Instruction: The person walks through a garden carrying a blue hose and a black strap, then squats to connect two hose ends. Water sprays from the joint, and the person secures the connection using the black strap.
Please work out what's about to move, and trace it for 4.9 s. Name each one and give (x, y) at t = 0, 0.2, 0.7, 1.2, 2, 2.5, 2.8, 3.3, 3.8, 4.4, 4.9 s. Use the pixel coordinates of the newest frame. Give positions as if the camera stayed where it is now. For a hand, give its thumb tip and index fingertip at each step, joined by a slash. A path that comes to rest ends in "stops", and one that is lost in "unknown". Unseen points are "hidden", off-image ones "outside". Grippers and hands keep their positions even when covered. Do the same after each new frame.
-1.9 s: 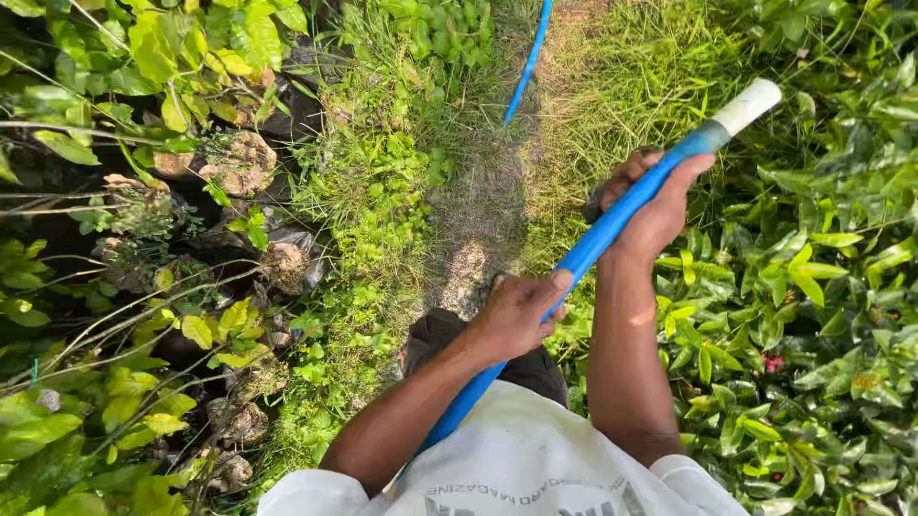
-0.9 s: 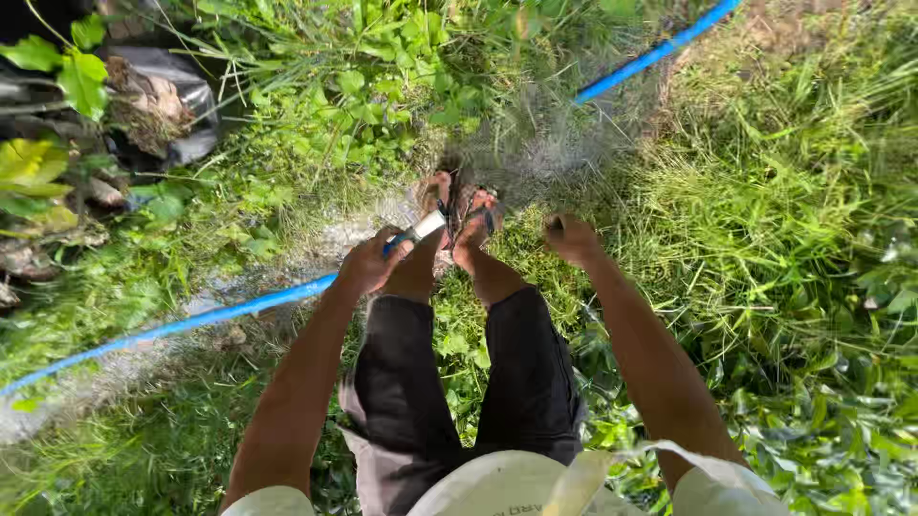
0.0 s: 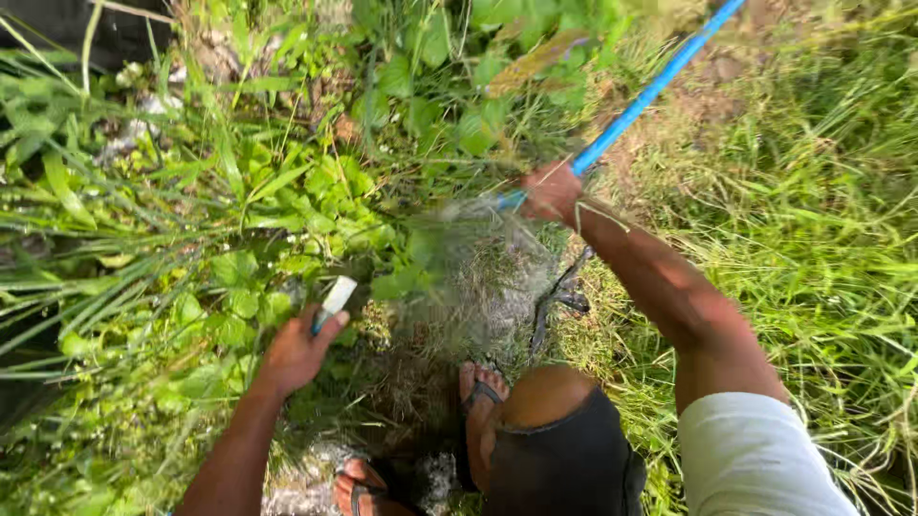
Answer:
blue hose with a stained end: (318, 324) (280, 493) (300, 452) (300, 432) (326, 434) outside outside outside (432, 445) outside outside
blue water supply hose: (645, 97) (662, 156) (611, 190) (592, 193) (609, 236) (619, 242) (622, 250) (643, 294) (645, 297) (658, 316) (653, 316)
white pipe connector: (339, 295) (416, 315) (445, 288) (453, 280) (485, 314) (494, 318) (505, 334) (539, 366) (539, 360) (551, 380) (547, 368)
left hand: (349, 306)/(325, 297) (427, 331)/(401, 317) (453, 310)/(430, 295) (455, 304)/(430, 287) (466, 336)/(458, 315) (478, 346)/(470, 324) (493, 361)/(483, 352) (525, 390)/(517, 382) (516, 370)/(512, 363) (528, 398)/(525, 392) (531, 393)/(531, 384)
right hand: (521, 221)/(527, 198) (510, 266)/(524, 250) (501, 275)/(517, 270) (491, 279)/(501, 269) (511, 317)/(526, 309) (524, 314)/(526, 311) (534, 324)/(532, 316) (551, 338)/(556, 337) (569, 367)/(575, 359) (573, 368)/(579, 362) (581, 370)/(585, 363)

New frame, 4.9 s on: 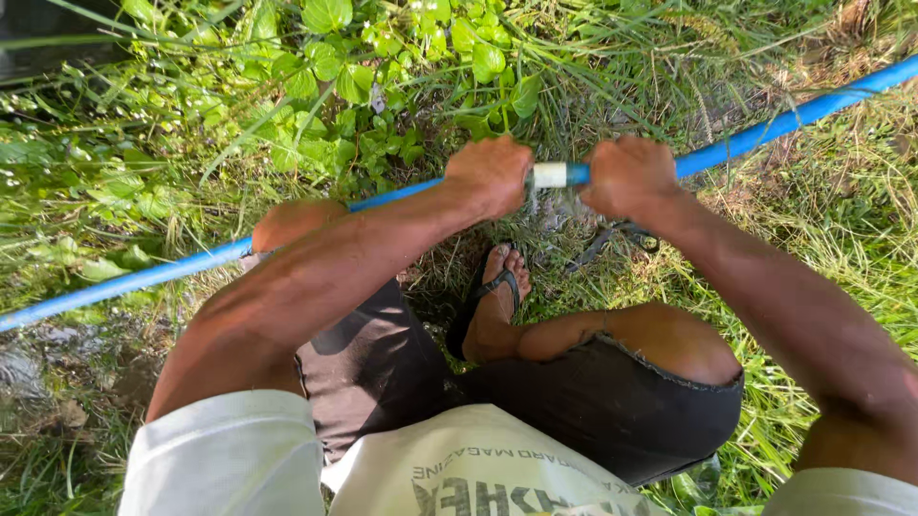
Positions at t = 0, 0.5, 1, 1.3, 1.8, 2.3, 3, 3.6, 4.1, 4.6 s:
blue hose with a stained end: (222, 254) (233, 284) (239, 294) (264, 297) (230, 282) (255, 290) (254, 328) (108, 370) stops
blue water supply hose: (775, 128) (792, 142) (793, 172) (783, 202) (786, 155) (769, 182) (779, 174) (772, 170) (888, 162) (852, 158)
white pipe connector: (549, 175) (571, 210) (570, 221) (569, 231) (563, 215) (562, 232) (564, 180) (605, 165) (689, 157) (663, 136)
left hand: (509, 191)/(516, 184) (536, 247)/(525, 233) (533, 241)/(523, 226) (540, 229)/(536, 224) (529, 235)/(523, 220) (524, 242)/(525, 228) (526, 238)/(511, 226) (524, 189)/(517, 143) (618, 144)/(622, 128) (598, 120)/(596, 116)
right hand: (595, 203)/(605, 199) (601, 208)/(603, 195) (594, 229)/(606, 216) (584, 244)/(609, 242) (593, 225)/(586, 205) (579, 248)/(588, 239) (594, 202)/(600, 180) (627, 170)/(639, 155) (662, 154)/(678, 147) (610, 155)/(632, 150)

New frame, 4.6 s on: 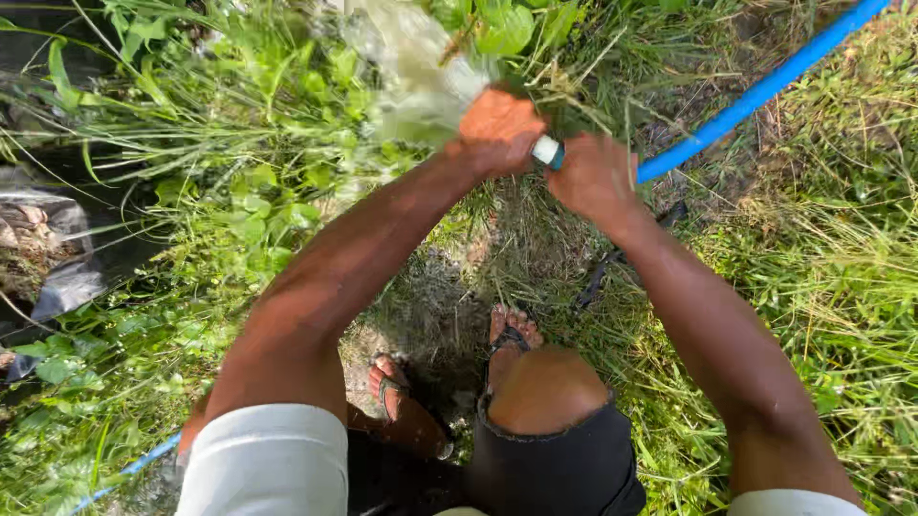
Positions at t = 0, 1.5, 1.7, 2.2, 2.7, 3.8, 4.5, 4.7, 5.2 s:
blue hose with a stained end: (143, 460) (143, 460) (143, 460) (143, 460) (143, 460) (143, 460) outside outside hidden
blue water supply hose: (753, 99) (706, 202) (703, 246) (758, 252) (724, 252) outside stops
white pipe connector: (545, 149) (657, 284) (708, 296) (752, 290) (717, 277) (622, 254) stops
left hand: (528, 147)/(524, 144) (732, 221)/(682, 179) (775, 194)/(759, 198) (822, 244)/(826, 248) (801, 223)/(774, 236) (209, 343)/(223, 347) outside outside outside
right hand: (548, 175)/(571, 162) (606, 286)/(622, 267) (649, 296)/(681, 273) (661, 258)/(666, 266) (629, 253)/(623, 249) (414, 276)/(403, 266) outside outside unknown

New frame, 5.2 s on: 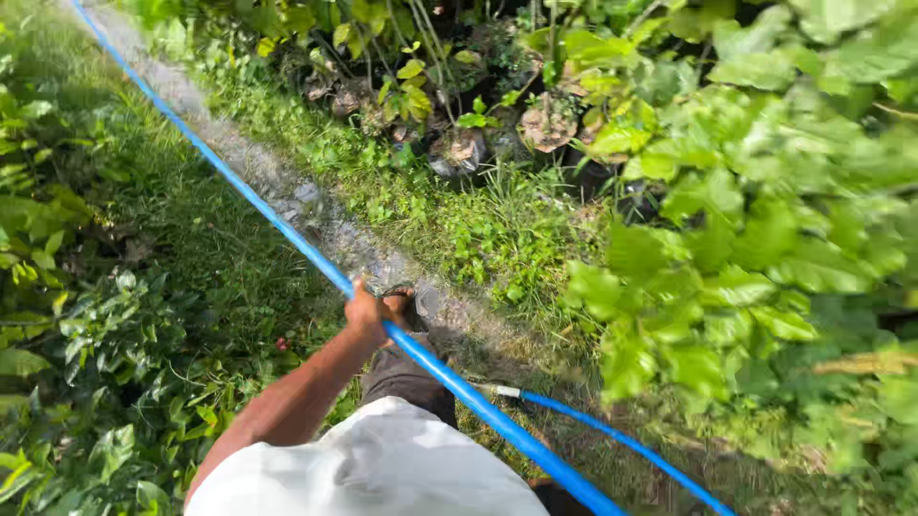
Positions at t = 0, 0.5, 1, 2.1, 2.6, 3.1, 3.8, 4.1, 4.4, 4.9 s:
blue hose with a stained end: (333, 274) (447, 309) (441, 332) (525, 344) (502, 341) (531, 325) (512, 321) (499, 319) stops
blue water supply hose: (631, 444) (631, 444) (631, 444) (631, 444) (631, 444) (555, 389) (652, 395) (650, 393) (644, 392) (640, 395)
white pipe connector: (506, 391) (506, 391) (506, 391) (506, 391) (506, 391) (535, 390) (651, 331) (646, 334) (639, 335) (637, 338)
left hand: (362, 272)/(377, 295) (706, 477)/(712, 507) (404, 290)/(414, 295) (589, 390)/(569, 360) (497, 300)/(497, 310) (526, 291)/(526, 298) (614, 267)/(611, 273) (617, 271)/(614, 276) (605, 272)/(607, 278) (612, 276)/(615, 288)
right hand: (465, 441)/(472, 433) (584, 486)/(595, 494) (704, 457)/(719, 482) (611, 435)/(616, 407) (579, 385)/(579, 374) (545, 394)/(539, 377) (650, 354)/(666, 338) (643, 358)/(656, 334) (639, 360)/(651, 334) (633, 361)/(648, 336)

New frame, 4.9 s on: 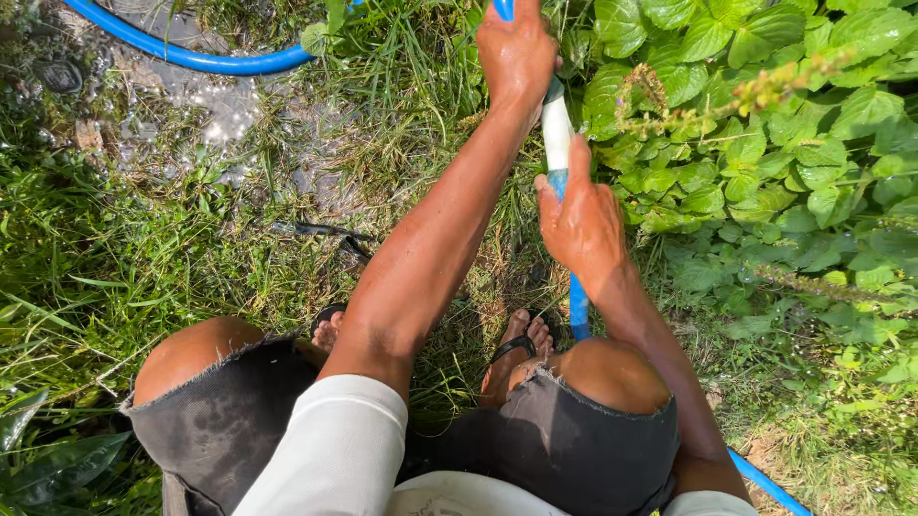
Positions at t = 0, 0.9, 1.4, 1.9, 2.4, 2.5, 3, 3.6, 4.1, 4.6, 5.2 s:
blue hose with a stained end: (237, 66) (223, 70) (246, 78) (534, 80) (546, 83) (554, 92) (539, 119) (539, 128) (552, 128) (569, 107) (577, 92)
blue water supply hose: (578, 304) (566, 306) (577, 325) (546, 316) (566, 325) (555, 318) (521, 318) (524, 315) (528, 292) (537, 254) (540, 273)
white pipe connector: (556, 135) (540, 158) (556, 174) (537, 214) hidden hidden hidden hidden hidden hidden hidden
black rubber strap: (333, 234) (333, 234) (333, 234) (333, 234) (333, 234) (333, 234) (333, 234) (333, 234) (333, 234) (425, 268) (603, 232)
left hand: outside/(533, 21) (539, 15)/(532, 49) (560, 39)/(549, 72) (555, 108)/(545, 137) (583, 88)/(568, 117) (593, 112)/(573, 137) (568, 175)/(551, 183) (571, 169)/(548, 177) (410, 169)/(392, 189) (419, 252)/(415, 251) (554, 160)/(547, 163)
right hand: (543, 182)/(581, 131) (518, 178)/(535, 166) (532, 196)/(553, 199) (504, 239)/(522, 250) (532, 205)/(544, 189) (536, 202)/(539, 196) (488, 248)/(502, 245) (490, 231)/(503, 236) (508, 191)/(527, 182) (467, 277)/(472, 238) (627, 253)/(625, 254)

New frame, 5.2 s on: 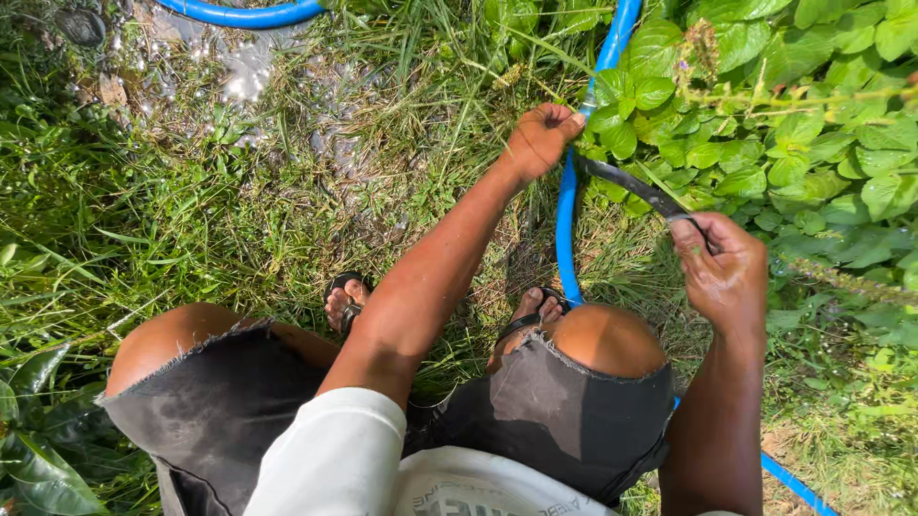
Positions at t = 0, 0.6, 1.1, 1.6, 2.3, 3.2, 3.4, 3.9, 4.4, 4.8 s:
blue hose with a stained end: (620, 36) (542, 31) (575, 76) (576, 80) (551, 84) (505, 124) (514, 129) (518, 124) (522, 109) (553, 79)
blue water supply hose: (565, 236) (526, 246) (556, 265) (543, 263) (526, 267) (488, 290) (486, 294) (484, 299) (487, 311) (506, 314)
black rubber strap: (638, 186) (578, 189) (600, 196) (519, 192) (565, 157) (484, 220) (486, 226) (439, 221) (435, 229) (412, 218)
left hand: (588, 115)/(581, 118) (511, 145)/(528, 137) (597, 212)/(553, 110) (539, 161)/(534, 125) (532, 206)/(542, 158) (469, 193)/(491, 221) (470, 200)/(493, 224) (467, 215)/(492, 235) (482, 211)/(507, 214) (517, 213)/(529, 221)
right hand: (662, 213)/(660, 214) (715, 216)/(716, 155) (747, 195)/(748, 180) (664, 198)/(674, 163) (589, 154)/(594, 133) (541, 219)/(543, 214) (547, 225)/(543, 219) (444, 190)/(433, 195) (497, 194)/(507, 181) (407, 200)/(435, 211)

